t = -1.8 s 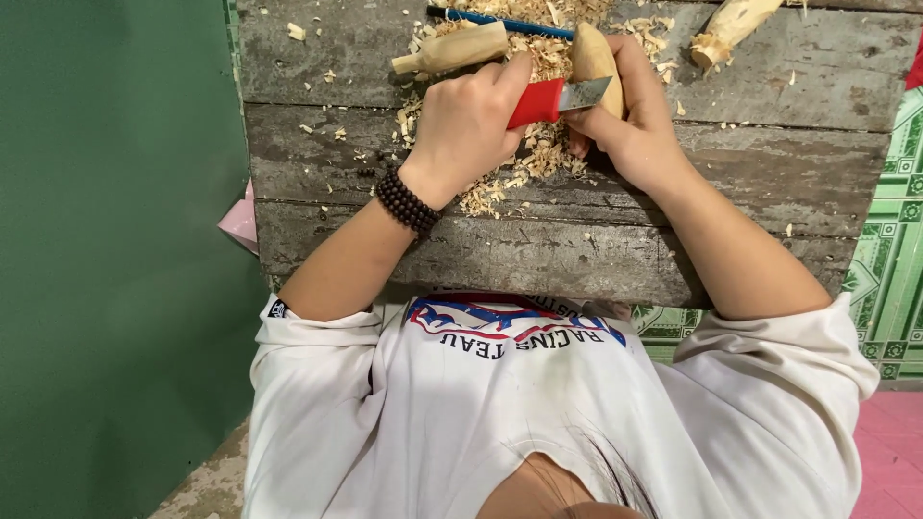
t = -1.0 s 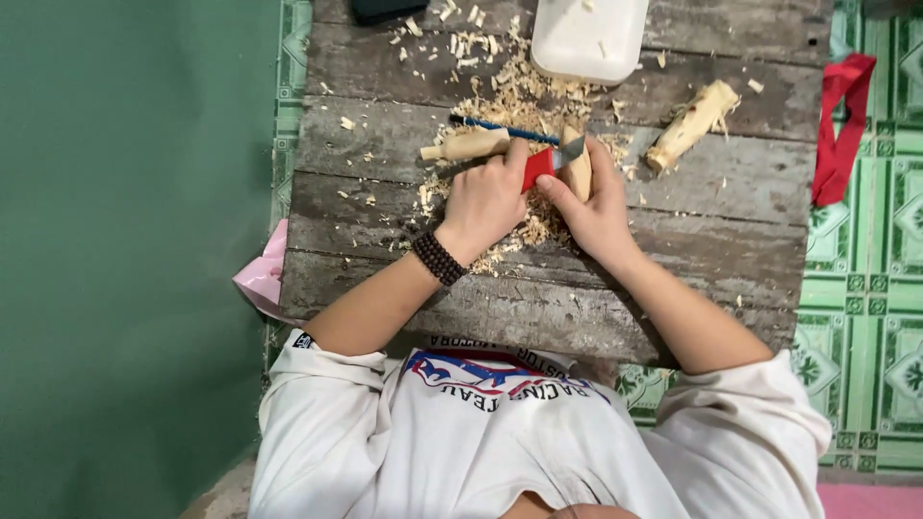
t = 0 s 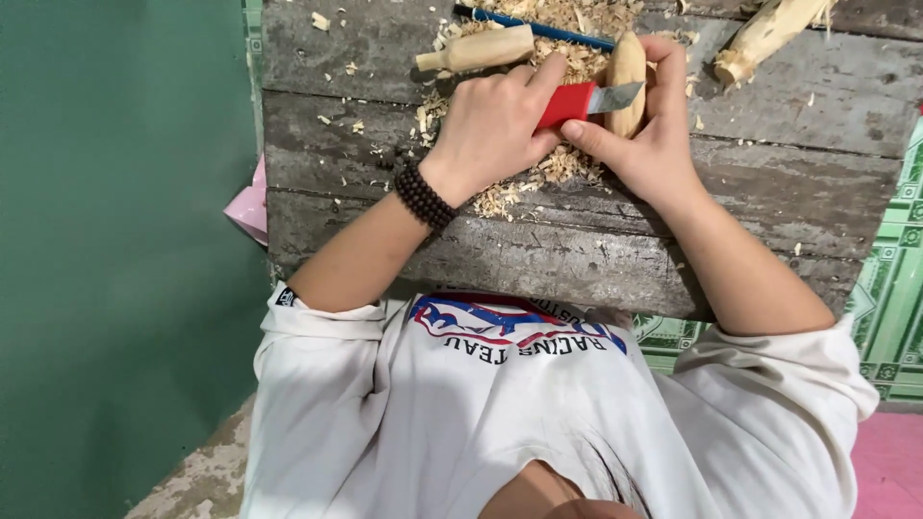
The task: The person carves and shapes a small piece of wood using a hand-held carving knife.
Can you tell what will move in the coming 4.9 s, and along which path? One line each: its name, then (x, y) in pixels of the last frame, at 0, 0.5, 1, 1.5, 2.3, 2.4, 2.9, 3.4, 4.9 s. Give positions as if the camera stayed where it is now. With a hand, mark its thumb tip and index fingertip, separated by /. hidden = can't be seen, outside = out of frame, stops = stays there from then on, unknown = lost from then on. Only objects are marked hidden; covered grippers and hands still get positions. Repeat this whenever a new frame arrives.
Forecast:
red-handled utility knife: (565, 105) (568, 115) (562, 125) (568, 122) (565, 112) (566, 111) (569, 109) (560, 96) (570, 108)
left hand: (546, 117)/(550, 51) (568, 135)/(566, 76) (567, 144)/(554, 92) (549, 136)/(555, 82) (535, 114)/(551, 73) (535, 114)/(550, 66) (537, 119)/(548, 68) (538, 101)/(540, 55) (539, 111)/(550, 70)
right hand: (570, 129)/(628, 47) (554, 139)/(633, 37) (563, 156)/(608, 58) (565, 149)/(606, 62) (569, 144)/(611, 57) (571, 142)/(602, 54) (558, 139)/(605, 40) (561, 124)/(601, 43) (559, 135)/(636, 23)

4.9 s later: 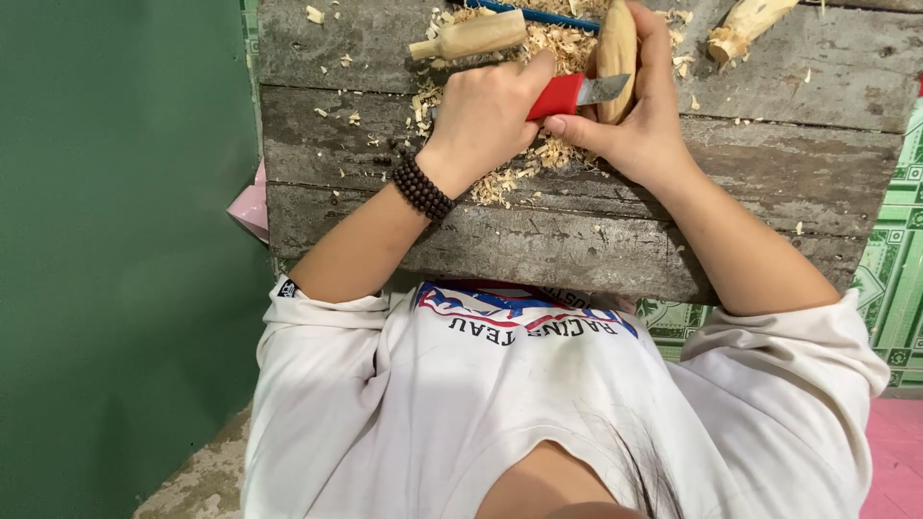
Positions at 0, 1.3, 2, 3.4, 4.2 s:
red-handled utility knife: (558, 97) (561, 85) (555, 81) (545, 83) (553, 122)
left hand: (528, 101)/(536, 59) (535, 98)/(534, 49) (528, 96)/(526, 49) (529, 97)/(522, 44) (574, 129)/(560, 111)
right hand: (547, 123)/(617, 6) (558, 113)/(603, 21) (562, 107)/(604, 38) (577, 110)/(594, 34) (611, 83)/(598, 29)

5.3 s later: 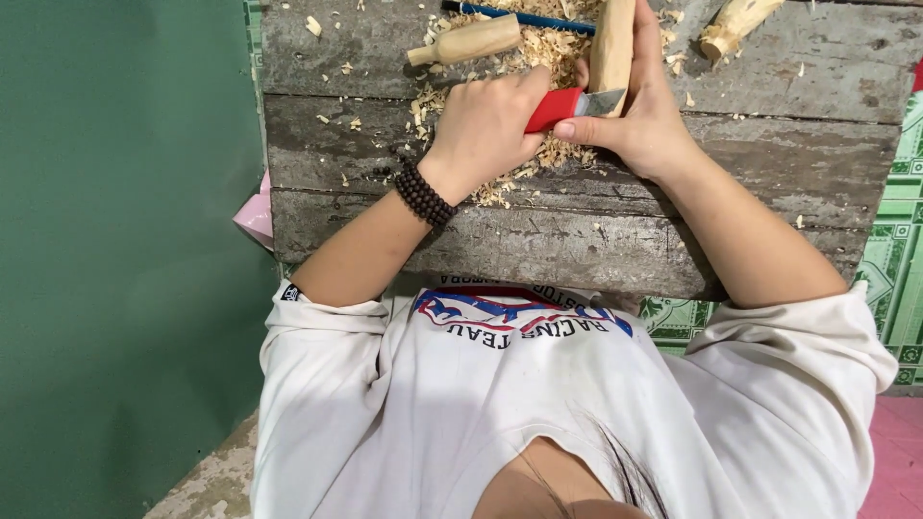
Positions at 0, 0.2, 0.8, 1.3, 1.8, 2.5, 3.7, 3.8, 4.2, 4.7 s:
red-handled utility knife: (555, 110) (556, 106) (550, 110) (552, 100) (546, 109) (549, 91) (557, 74) (557, 72) (549, 78) (547, 80)
left hand: (532, 111)/(529, 87) (528, 103)/(526, 76) (527, 109)/(526, 81) (524, 109)/(521, 69) (519, 110)/(516, 82) (527, 101)/(517, 73) (545, 88)/(525, 66) (542, 91)/(524, 69) (532, 96)/(518, 69) (534, 96)/(521, 66)
right hand: (557, 136)/outside (557, 130)/outside (551, 132)/(610, 0) (558, 109)/(605, 6) (548, 130)/(612, 6) (557, 101)/outside (548, 100)/outside (548, 91)/outside (539, 115)/outside (541, 99)/outside

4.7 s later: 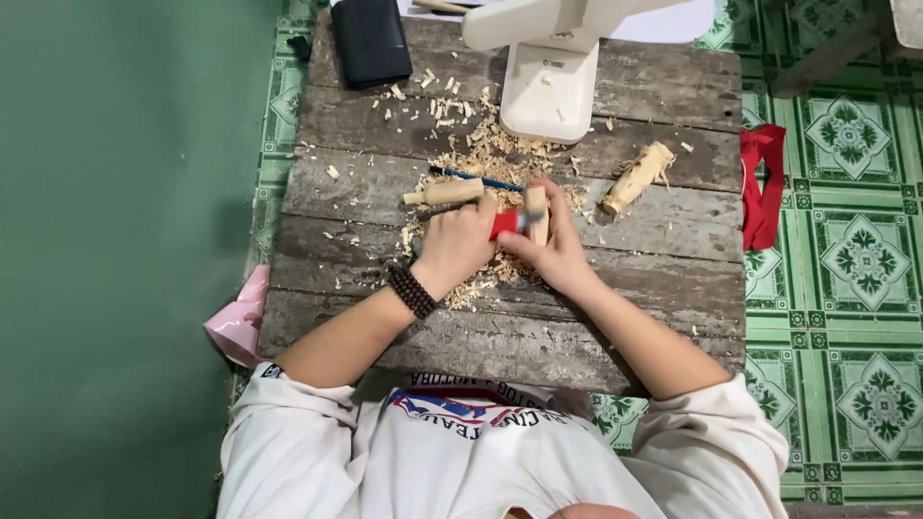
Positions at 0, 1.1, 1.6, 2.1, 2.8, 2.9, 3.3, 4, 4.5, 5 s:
red-handled utility knife: (502, 223) (504, 245) (506, 233) (505, 239) (505, 228) (504, 234) (502, 238) (499, 238) (500, 239) (510, 218)
left hand: (493, 234)/(483, 214) (485, 246)/(479, 223) (485, 233)/(480, 212) (485, 245)/(480, 225) (488, 233)/(478, 219) (488, 240)/(479, 220) (483, 242)/(476, 220) (479, 242)/(474, 220) (477, 245)/(478, 222) (493, 224)/(483, 208)
right hand: (500, 233)/(535, 174) (500, 259)/(530, 187) (505, 248)/(532, 185) (502, 249)/(533, 189) (511, 236)/(532, 190) (507, 244)/(531, 191) (498, 246)/(532, 189) (500, 247)/(532, 191) (497, 258)/(532, 189) (509, 229)/(534, 190)

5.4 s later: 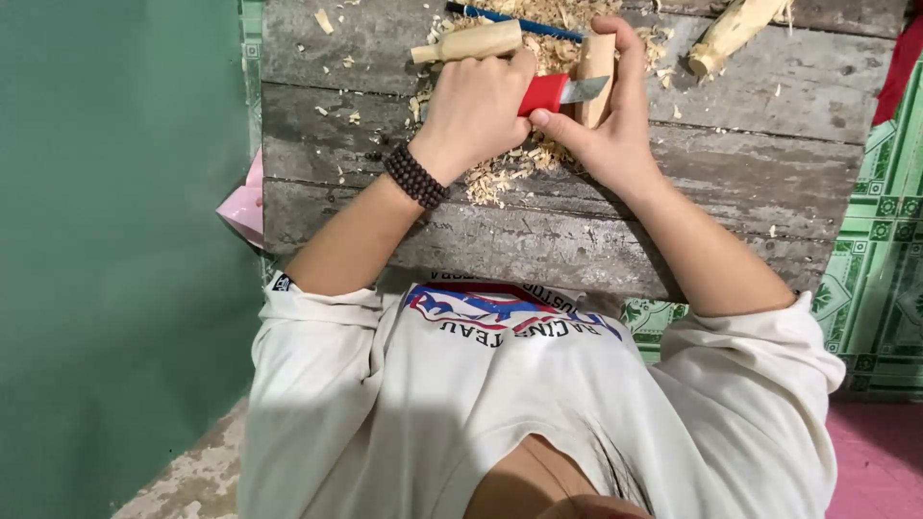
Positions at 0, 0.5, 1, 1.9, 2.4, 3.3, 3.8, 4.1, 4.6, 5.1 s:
red-handled utility knife: (541, 95) (555, 79) (550, 93) (556, 74) (558, 52) (547, 89) (559, 72) (551, 83) (567, 54) (561, 67)
small tapered wood block: (594, 81) (604, 67) (604, 74) (605, 75) (610, 60) (596, 72) (602, 69) (600, 67) (600, 78) (623, 67)
left hand: (515, 99)/(510, 73) (524, 85)/(517, 59) (524, 102)/(518, 74) (532, 80)/(519, 57) (535, 56)/(524, 31) (520, 98)/(518, 58) (533, 78)/(523, 53) (518, 83)/(513, 72) (548, 46)/(526, 40) (559, 80)/(543, 13)
right hand: (537, 113)/(598, 24) (541, 97)/(603, 18) (543, 116)/(607, 20) (555, 98)/(601, 21) (562, 78)/(600, 14) (548, 119)/(587, 25) (551, 96)/(594, 25) (546, 107)/(587, 23) (557, 74)/(591, 29) (593, 76)/(602, 41)

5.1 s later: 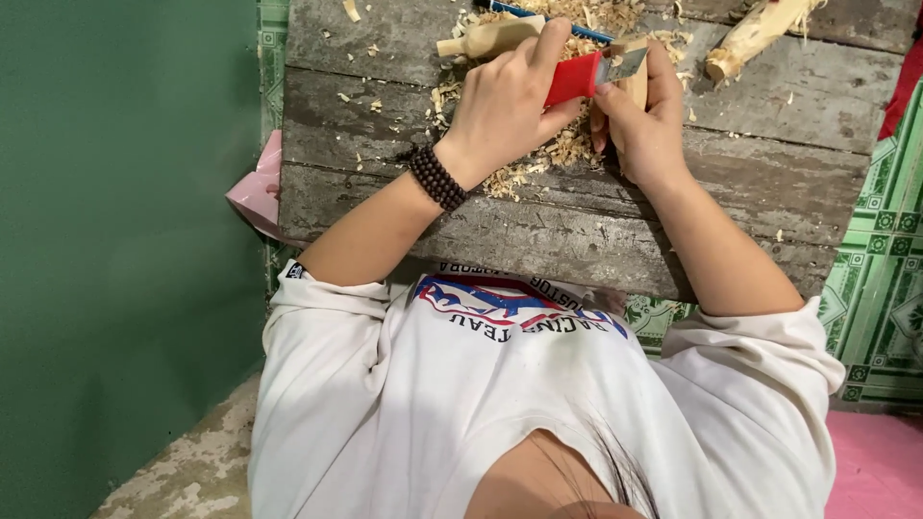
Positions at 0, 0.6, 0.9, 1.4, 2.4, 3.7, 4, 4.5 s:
red-handled utility knife: (573, 79) (541, 69) (563, 65) (575, 87) (561, 96) (570, 76) (568, 75) (564, 66)
small tapered wood block: (632, 81) (625, 100) (628, 96) (634, 74) (625, 85) (626, 89) (630, 86) (621, 97)
left hand: (570, 92)/(558, 27) (577, 72)/(574, 42) (582, 79)/(564, 33) (574, 100)/(555, 64) (558, 109)/(539, 79) (578, 100)/(543, 80) (587, 92)/(548, 84) (586, 85)/(544, 71)
right hand: (603, 88)/(613, 56) (625, 71)/(597, 74) (634, 70)/(606, 58) (583, 109)/(642, 22) (571, 113)/(620, 36) (594, 75)/(616, 39) (623, 77)/(610, 46) (618, 89)/(603, 74)

